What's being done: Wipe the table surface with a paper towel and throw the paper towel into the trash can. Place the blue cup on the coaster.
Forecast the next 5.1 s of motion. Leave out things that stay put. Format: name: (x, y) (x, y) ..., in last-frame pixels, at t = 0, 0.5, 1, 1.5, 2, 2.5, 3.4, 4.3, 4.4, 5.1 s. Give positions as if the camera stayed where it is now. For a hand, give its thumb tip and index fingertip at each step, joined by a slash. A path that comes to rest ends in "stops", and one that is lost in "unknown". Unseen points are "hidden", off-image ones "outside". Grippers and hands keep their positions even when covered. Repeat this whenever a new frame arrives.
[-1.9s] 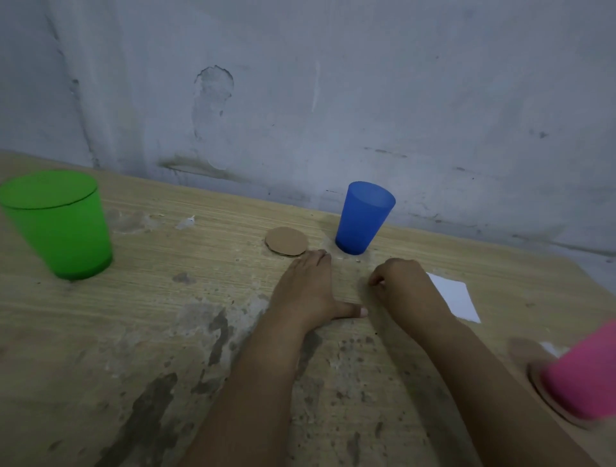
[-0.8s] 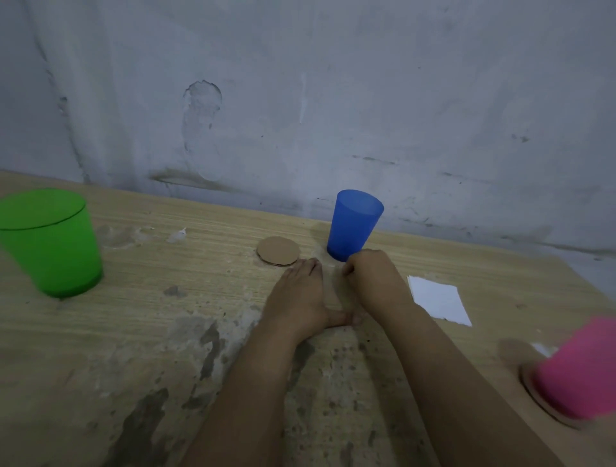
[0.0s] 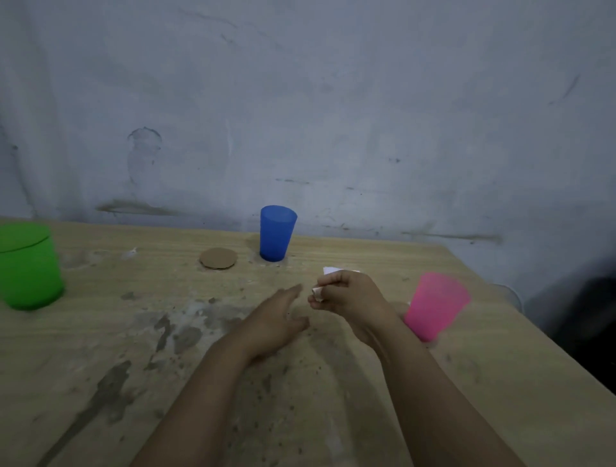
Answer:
small crumpled paper towel: (317, 293) (436, 363) outside outside outside hidden hidden hidden hidden hidden
left hand: (312, 318)/(302, 282) (427, 377)/(444, 348) outside outside outside outside (407, 452)/(423, 409) (176, 309)/(190, 276) (198, 307)/(210, 277) (300, 289)/(303, 268)
right hand: (316, 294)/(318, 286) (455, 355)/(425, 349) outside outside outside outside (416, 372)/(408, 382) (204, 282)/(204, 262) (223, 282)/(221, 264) (327, 284)/(329, 275)

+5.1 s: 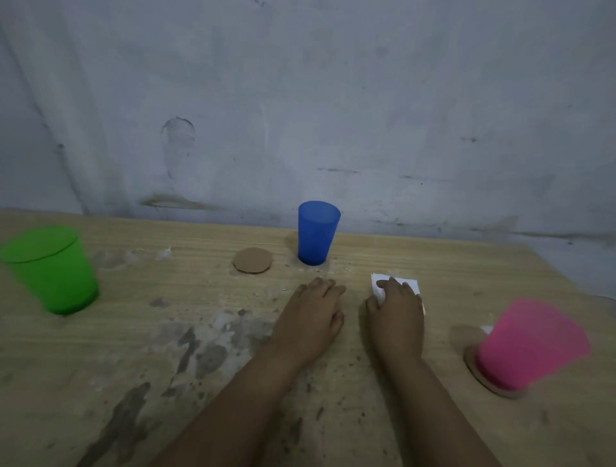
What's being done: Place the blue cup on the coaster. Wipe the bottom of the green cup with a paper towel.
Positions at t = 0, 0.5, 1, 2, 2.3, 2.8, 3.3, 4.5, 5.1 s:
blue plastic cup: (317, 232) (317, 232) (318, 229) (340, 269) (349, 300) (317, 325) (307, 337) (304, 342) (304, 342)
round cardboard coaster: (253, 260) (253, 260) (257, 260) (304, 362) (300, 368) (298, 373) stops
white square paper towel: (396, 287) (396, 287) (396, 287) (396, 287) (396, 287) (396, 287) (396, 287) (384, 356) outside
left hand: (342, 304)/(346, 277) (310, 286)/(312, 267) (274, 269)/(246, 236) (322, 393)/(298, 297) (317, 408)/(290, 306) (300, 415)/(278, 327) (290, 413)/(275, 328) (243, 398)/(240, 342) outside/(113, 446)
right hand: (376, 298)/(378, 286) (352, 280)/(354, 266) (298, 249)/(348, 224) (316, 285)/(350, 258) (323, 319)/(362, 284) (290, 362)/(325, 311) (283, 386)/(311, 321) (404, 362)/(386, 356) (121, 450)/outside

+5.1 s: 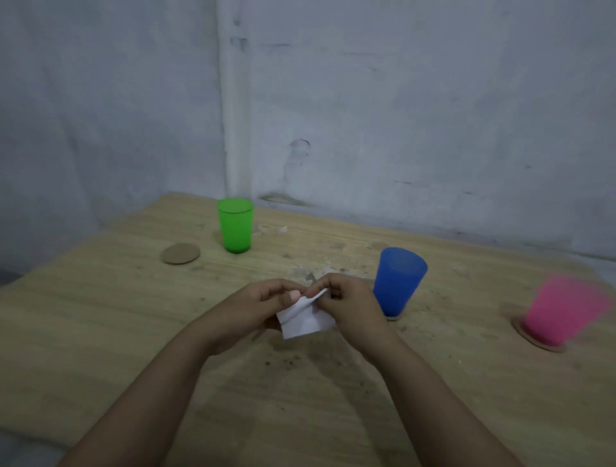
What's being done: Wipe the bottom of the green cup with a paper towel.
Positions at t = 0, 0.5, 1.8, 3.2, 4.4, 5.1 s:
white square paper towel: (306, 317) (242, 267) (280, 226) (253, 238) (259, 236) (257, 232)
green plastic cup: (236, 224) (236, 224) (236, 218) (224, 201) (220, 199) (217, 198)
left hand: (298, 292)/(310, 294) (231, 269)/(235, 257) (248, 235)/(213, 200) (239, 216)/(197, 191) (236, 212)/(192, 191) (234, 213)/(189, 190)
right hand: (316, 295)/(304, 300) (256, 262)/(247, 252) (285, 225)/(284, 221) (257, 229)/(248, 223) (264, 228)/(258, 223) (264, 224)/(253, 219)

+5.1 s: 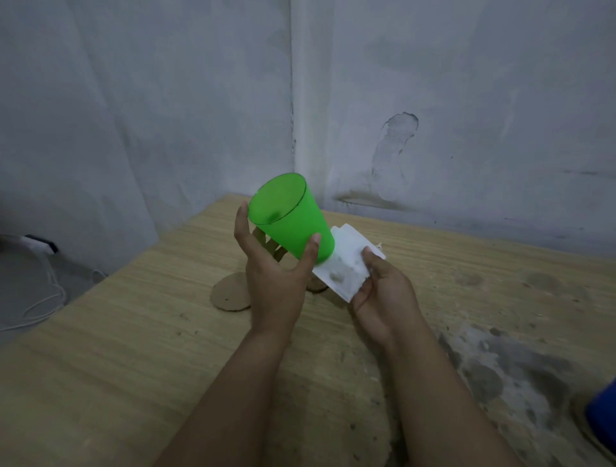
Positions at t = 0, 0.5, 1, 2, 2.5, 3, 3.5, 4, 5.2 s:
white square paper towel: (347, 262) (352, 259) (337, 261) (356, 258) (351, 263) (331, 276) (326, 288) (331, 286) (317, 262)
green plastic cup: (293, 218) (305, 225) (293, 218) (287, 235) (283, 231) stops
left hand: (317, 237)/(248, 201) (330, 243)/(265, 202) (317, 235)/(248, 202) (300, 250)/(263, 217) (272, 259)/(231, 216) (302, 260)/(303, 263) (309, 280)/(302, 272) (305, 287)/(310, 279) (306, 267)/(304, 268)
right hand: (358, 250)/(343, 242) (355, 253)/(341, 239) (344, 258)/(328, 244) (356, 267)/(355, 247) (354, 272)/(354, 251) (329, 279)/(321, 261) (337, 289)/(328, 279) (356, 253)/(340, 270) (336, 262)/(333, 269)

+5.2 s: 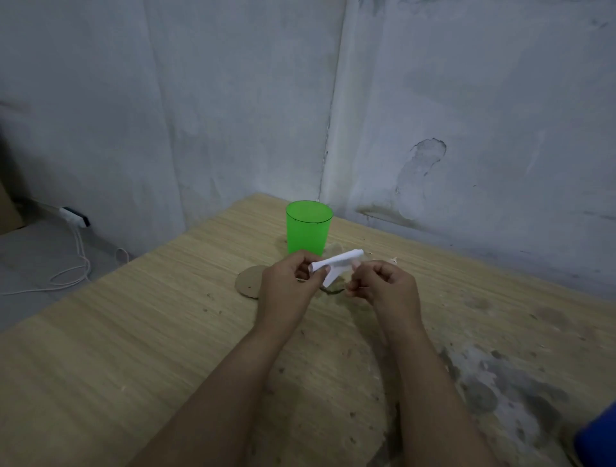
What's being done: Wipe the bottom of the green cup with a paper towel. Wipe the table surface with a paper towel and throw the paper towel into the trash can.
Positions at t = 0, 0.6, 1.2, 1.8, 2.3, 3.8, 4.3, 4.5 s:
white square paper towel: (337, 265) (368, 268) (347, 271) (327, 273) (332, 276) (325, 282) (322, 280) (327, 290)
left hand: (326, 268)/(324, 269) (310, 283)/(325, 273) (326, 314)/(316, 282) (320, 314)/(318, 280) (320, 308)/(315, 278) (322, 312)/(306, 275) stops
right hand: (354, 267)/(350, 273) (381, 266)/(377, 251) (347, 275)/(343, 278) (336, 273)/(329, 284) (336, 281)/(341, 290) (331, 284)/(333, 290) (332, 285)/(334, 292) (336, 291)/(340, 300)

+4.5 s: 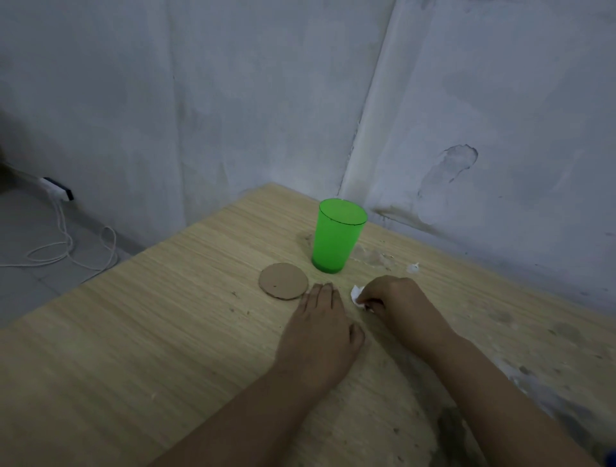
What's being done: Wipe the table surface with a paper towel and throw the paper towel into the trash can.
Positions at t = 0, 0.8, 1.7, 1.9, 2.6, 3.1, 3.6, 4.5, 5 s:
white square paper towel: (357, 295) (337, 284) (352, 286) (366, 278) (364, 295) (350, 283) (360, 286) (367, 293) (372, 293)
left hand: (354, 317)/(335, 275) (363, 324)/(336, 274) (377, 328)/(335, 276) (352, 301)/(337, 268) (356, 291)/(347, 260) (356, 281)/(326, 246) (364, 280)/(360, 269) (362, 290)/(361, 276) (373, 291)/(367, 270)
right hand: (369, 297)/(369, 305) (345, 291)/(336, 297) (362, 294)/(357, 302) (378, 278)/(369, 272) (380, 288)/(380, 282) (365, 288)/(359, 268) (367, 292)/(373, 265) (379, 295)/(372, 291) (384, 295)/(384, 287)

